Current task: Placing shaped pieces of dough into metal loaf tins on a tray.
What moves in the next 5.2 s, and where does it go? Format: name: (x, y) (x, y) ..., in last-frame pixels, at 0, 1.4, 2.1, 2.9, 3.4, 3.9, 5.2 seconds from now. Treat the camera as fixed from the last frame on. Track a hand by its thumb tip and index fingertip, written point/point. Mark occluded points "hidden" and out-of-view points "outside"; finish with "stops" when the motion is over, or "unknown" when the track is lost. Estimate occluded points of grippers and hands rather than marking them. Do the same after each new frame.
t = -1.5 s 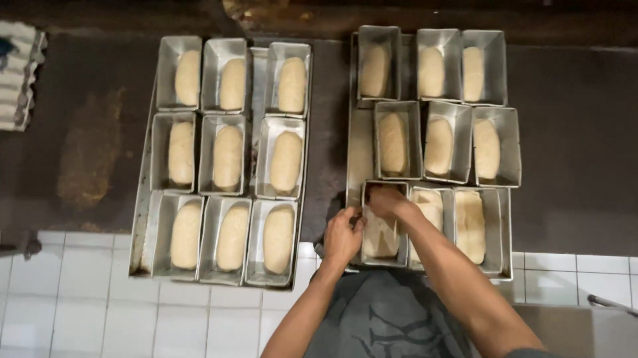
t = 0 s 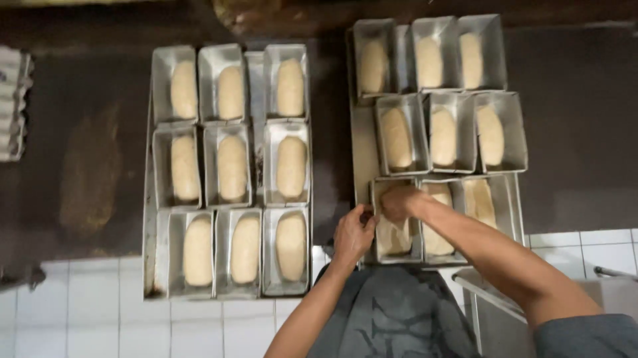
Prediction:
metal loaf tin with dough: (397, 222) (405, 147) stops
metal loaf tin with dough: (402, 134) (402, 134) (402, 134) (402, 134) (413, 135) (462, 211) (419, 242)
metal loaf tin with dough: (451, 132) (451, 132) (451, 132) (451, 142) (456, 138) (510, 219) (451, 237)
metal loaf tin with dough: (499, 132) (499, 132) (499, 132) (498, 140) (505, 135) (579, 208) (500, 233)
left hand: (377, 220)/(371, 214) (362, 258)/(353, 242) (351, 273)/(339, 266) (386, 192)/(373, 184) (391, 145)/(380, 140) (417, 212)/(402, 212) (394, 244)/(384, 241)
right hand: (392, 220)/(397, 219) (514, 231)/(517, 224) (511, 228)/(512, 219) (469, 134)/(476, 129) (475, 135)/(480, 131) (541, 210)/(547, 199) (474, 233)/(478, 235)

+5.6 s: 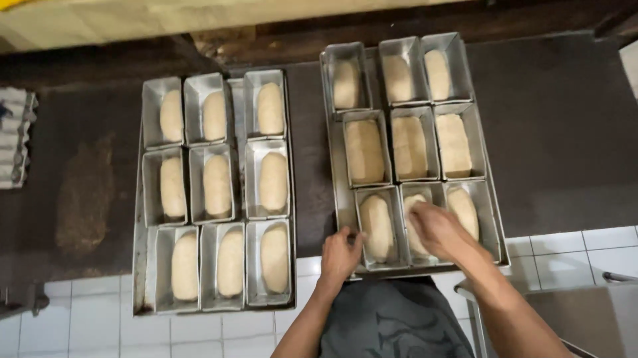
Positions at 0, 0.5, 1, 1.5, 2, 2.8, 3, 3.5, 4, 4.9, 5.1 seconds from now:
left hand: (363, 235)/(353, 239) (358, 230)/(354, 226) (358, 230)/(352, 225) (355, 226)/(350, 222) (356, 229)/(347, 224) (359, 224)/(354, 218) (360, 227)/(353, 223) stops
right hand: (413, 218)/(412, 219) (372, 263)/(376, 253) (368, 223)/(367, 222) (382, 252)/(384, 251) (368, 228)/(365, 226) (373, 235)/(367, 231) (390, 253)/(389, 249) (371, 260)/(368, 245) (367, 225)/(371, 227) (384, 267)/(390, 266) (375, 265)/(380, 265)

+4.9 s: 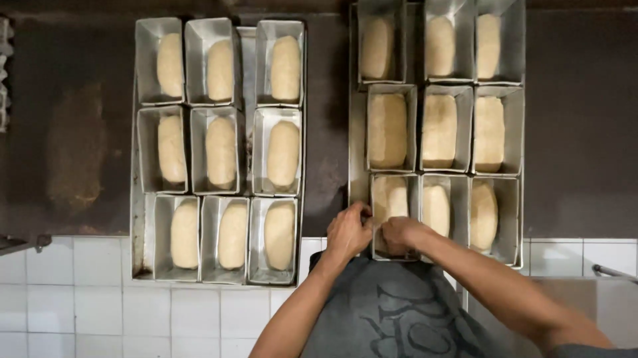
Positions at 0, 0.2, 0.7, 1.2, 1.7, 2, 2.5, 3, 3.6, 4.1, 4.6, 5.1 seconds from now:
left hand: (373, 219)/(367, 211) (373, 220)/(367, 213) (367, 219)/(365, 211) (365, 223)/(360, 214) (369, 219)/(362, 212) (367, 216)/(368, 202) (410, 240)/(410, 213) stops
right hand: (390, 251)/(395, 250) (381, 248)/(385, 248) (377, 209)/(377, 203) (386, 212)/(391, 212) (387, 247)/(393, 243) (422, 218)/(421, 215) (410, 207)/(407, 203) (411, 251)/(412, 241) (410, 206)/(407, 203) (418, 232)/(419, 227) (410, 221)/(407, 215) (412, 196)/(418, 196)

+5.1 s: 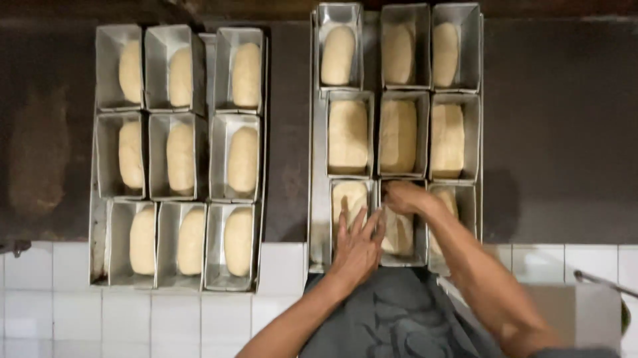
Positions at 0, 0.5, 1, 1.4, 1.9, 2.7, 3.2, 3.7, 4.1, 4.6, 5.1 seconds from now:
right hand: (390, 203)/(397, 203) (387, 249)/(398, 247) (387, 233)/(381, 222) (390, 199)/(391, 196) (396, 224)/(399, 222) (384, 252)/(387, 249) (386, 210)/(382, 208) (388, 210)/(390, 209) (397, 206)/(400, 205) (388, 254)/(393, 253) (387, 224)/(388, 221)

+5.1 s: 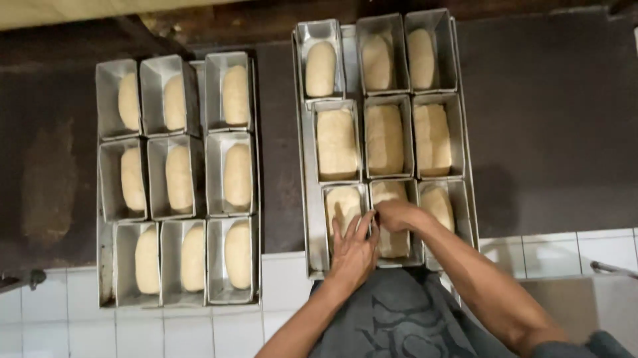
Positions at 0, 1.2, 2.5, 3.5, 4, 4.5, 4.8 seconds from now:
left hand: (373, 248)/(374, 226) (417, 254)/(419, 218) (428, 266)/(428, 221) stops
right hand: (383, 224)/(384, 221) (411, 211)/(413, 213) (417, 202)/(419, 197) (417, 214)/(413, 212) (425, 245)/(425, 243) (421, 243)/(422, 236) (417, 213)/(414, 210)

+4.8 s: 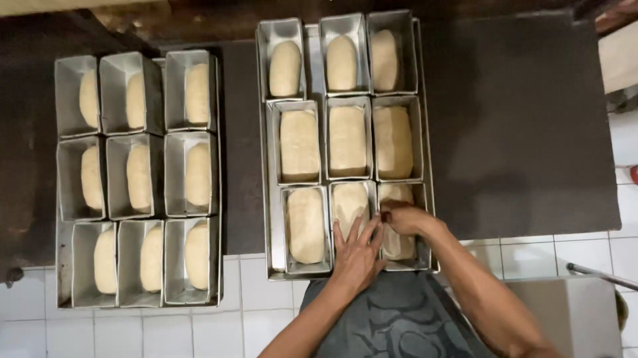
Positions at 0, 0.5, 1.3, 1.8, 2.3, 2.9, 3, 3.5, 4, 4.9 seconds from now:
metal loaf tin with dough: (306, 229) (306, 229) (306, 229) (306, 229) (306, 229) (306, 229) (306, 229) (306, 229) (305, 237) (298, 301)
metal loaf tin with dough: (353, 222) (353, 222) (353, 222) (353, 222) (353, 222) (353, 222) (353, 222) (353, 222) (352, 233) (322, 246)
metal loaf tin with dough: (404, 226) (405, 228) (404, 222) (405, 224) (403, 218) (404, 222) (404, 222) (401, 220) (400, 230) (403, 255)
left hand: (384, 265)/(381, 224) (384, 264)/(379, 225) (383, 264)/(381, 222) (384, 259)/(382, 221) (382, 257)/(379, 218) (382, 260)/(381, 221) (382, 260)/(381, 220) (380, 261)/(378, 223) (327, 234)/(330, 231) (293, 264)/(302, 264)
right hand: (384, 216)/(381, 213) (400, 216)/(404, 214) (384, 247)/(379, 230) (387, 204)/(386, 199) (397, 251)/(405, 243) (394, 257)/(403, 252) (389, 261)/(397, 258) (378, 203)/(380, 200) (385, 239)/(373, 227) (407, 244)/(393, 233)

